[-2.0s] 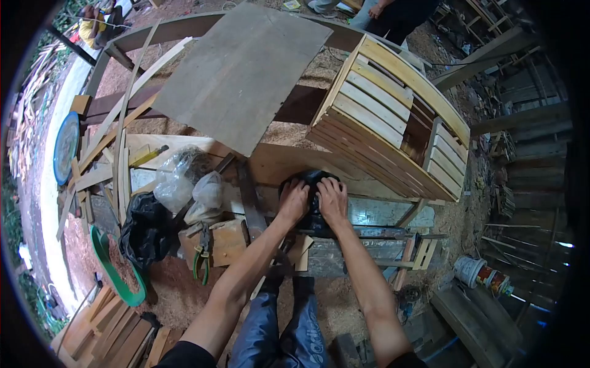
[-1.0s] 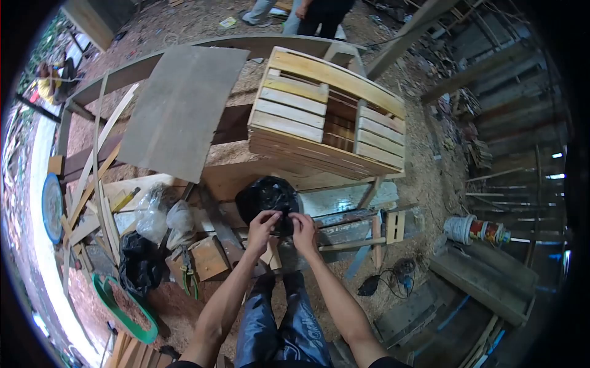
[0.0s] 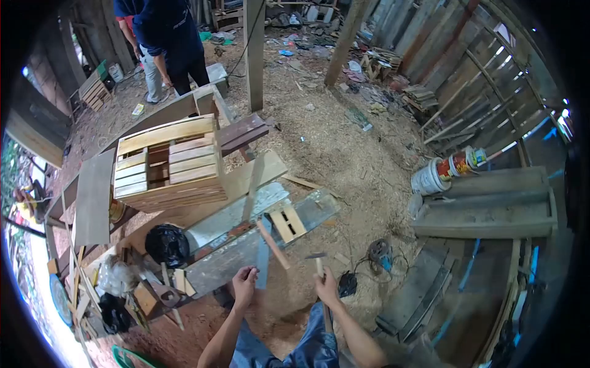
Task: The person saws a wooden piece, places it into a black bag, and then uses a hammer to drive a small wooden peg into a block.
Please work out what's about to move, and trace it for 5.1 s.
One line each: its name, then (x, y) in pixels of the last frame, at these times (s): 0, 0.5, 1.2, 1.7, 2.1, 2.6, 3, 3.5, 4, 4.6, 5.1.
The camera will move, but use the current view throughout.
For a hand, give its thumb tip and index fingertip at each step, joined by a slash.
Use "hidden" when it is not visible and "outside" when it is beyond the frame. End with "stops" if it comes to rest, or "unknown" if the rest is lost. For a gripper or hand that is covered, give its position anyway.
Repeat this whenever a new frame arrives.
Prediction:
hammer with wooden handle: (323, 283) (372, 236) (338, 200) (339, 200) (342, 201) (342, 203) (344, 202) (343, 203) (344, 202) (346, 207) (344, 213)
thin metal nail: hidden hidden hidden hidden hidden hidden hidden (324, 201) (326, 205) (329, 211) (330, 217)
left hand: (253, 270)/(254, 268) (328, 223)/(328, 222) (318, 207)/(317, 204) (318, 206)/(316, 202) (321, 206)/(321, 203) (324, 206)/(316, 203) (323, 201)/(317, 199) (323, 204)/(322, 202) (323, 205)/(322, 202) (326, 212)/(324, 209) (329, 220)/(327, 216)
right hand: (312, 276)/(317, 272) (358, 236)/(358, 237) (324, 207)/(324, 206) (324, 205)/(325, 205) (327, 207)/(326, 206) (328, 207)/(328, 208) (328, 205)/(329, 206) (329, 208)/(329, 206) (329, 208)/(330, 206) (332, 212)/(332, 212) (333, 216)/(332, 216)

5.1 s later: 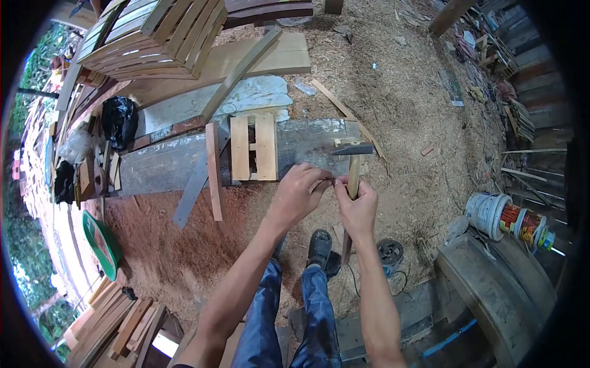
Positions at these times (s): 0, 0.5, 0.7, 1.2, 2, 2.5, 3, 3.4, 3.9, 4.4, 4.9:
hammer with wooden handle: (352, 191) (366, 196) (362, 198) (349, 192) (346, 191) (360, 189) (363, 190) (361, 186) (354, 167) stops
thin metal nail: (333, 179) (330, 173) (328, 170) (325, 164) (324, 165) (342, 179) (349, 179) (347, 170) (338, 141) hidden hidden
left hand: (325, 185)/(327, 176) (328, 165)/(324, 157) (323, 168)/(322, 161) (323, 169)/(321, 164) (322, 168)/(320, 162) (335, 191)/(333, 182) (344, 185)/(341, 175) (346, 180)/(345, 177) (331, 143)/(330, 137) (334, 147)/(333, 143) (336, 150)/(336, 144)
right hand: (338, 182)/(339, 181) (360, 192)/(363, 187) (355, 197)/(355, 192) (341, 195)/(347, 194) (340, 192)/(346, 192) (346, 182)/(351, 184) (352, 185)/(349, 186) (352, 175)/(348, 177) (345, 160)/(349, 155) stops

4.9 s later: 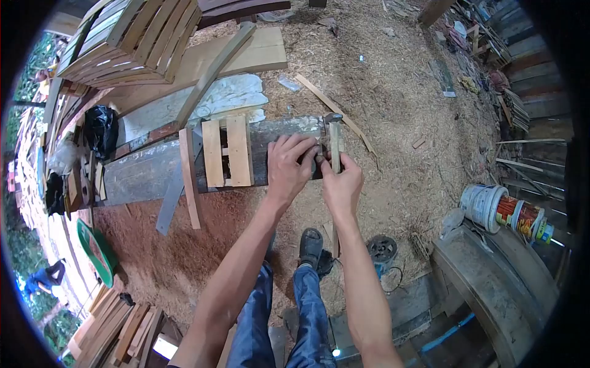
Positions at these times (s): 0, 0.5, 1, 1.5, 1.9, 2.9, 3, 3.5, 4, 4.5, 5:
hammer with wooden handle: (336, 167) (346, 187) (341, 181) (347, 180) (341, 181) (351, 192) (351, 189) (345, 187) stops
small wooden block: (320, 151) (314, 142) stops
right hand: (323, 160)/(329, 158) (338, 193)/(344, 190) (337, 188)/(346, 187) (341, 188)/(349, 183) (338, 188)/(347, 189) (344, 199)/(350, 200) (344, 195)/(350, 195) (338, 191)/(347, 185) (339, 191)/(348, 182) (344, 191)/(352, 190) (341, 189)/(350, 189)

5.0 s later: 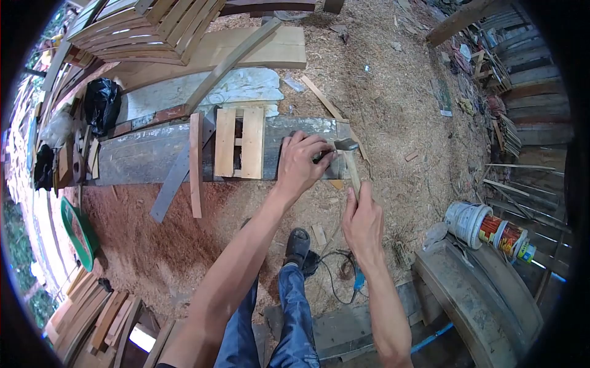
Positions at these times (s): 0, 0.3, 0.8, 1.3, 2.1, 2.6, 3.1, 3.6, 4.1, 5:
hammer with wooden handle: (356, 185) (362, 186) (358, 189) (350, 189) (349, 188) (355, 189) (360, 188) (369, 190) (369, 191) (291, 183)
small wooden block: (330, 144) (331, 145) (333, 147) (327, 146) (330, 147) (331, 148) (336, 148) (335, 149) (326, 145) (267, 170)
left hand: (330, 157)/(328, 148) (328, 158)/(329, 148) (326, 159)/(325, 151) (326, 158)/(325, 150) (326, 159)/(324, 150) (326, 159)/(324, 151) (327, 158)/(324, 150) (328, 157)/(327, 150) (329, 159)/(332, 146) (222, 154)/(209, 138)
right hand: (351, 191)/(358, 192) (357, 192)/(364, 191) (353, 197)/(357, 196) (346, 196)/(352, 198) (348, 194)/(353, 198) (349, 195)/(356, 197) (355, 193)/(360, 197) (363, 193)/(365, 199) (358, 191)/(361, 197) (269, 182)/(276, 181)

